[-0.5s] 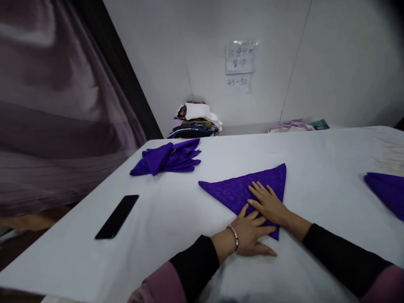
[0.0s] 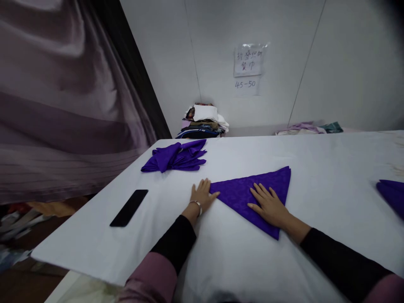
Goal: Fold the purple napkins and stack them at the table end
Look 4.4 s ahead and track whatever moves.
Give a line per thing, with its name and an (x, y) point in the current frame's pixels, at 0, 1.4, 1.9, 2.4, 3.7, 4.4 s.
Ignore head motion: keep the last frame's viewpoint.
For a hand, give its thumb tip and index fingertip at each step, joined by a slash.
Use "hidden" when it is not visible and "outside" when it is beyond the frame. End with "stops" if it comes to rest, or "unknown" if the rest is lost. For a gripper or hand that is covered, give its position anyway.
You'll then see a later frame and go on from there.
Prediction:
left hand: (218, 192)/(212, 181) (243, 195)/(241, 183) (244, 195)/(242, 183) (244, 195)/(242, 183) (268, 224)/(266, 197) (269, 247)/(280, 232)
right hand: (248, 205)/(249, 189) (247, 196)/(248, 183) (268, 169)/(273, 163) unknown

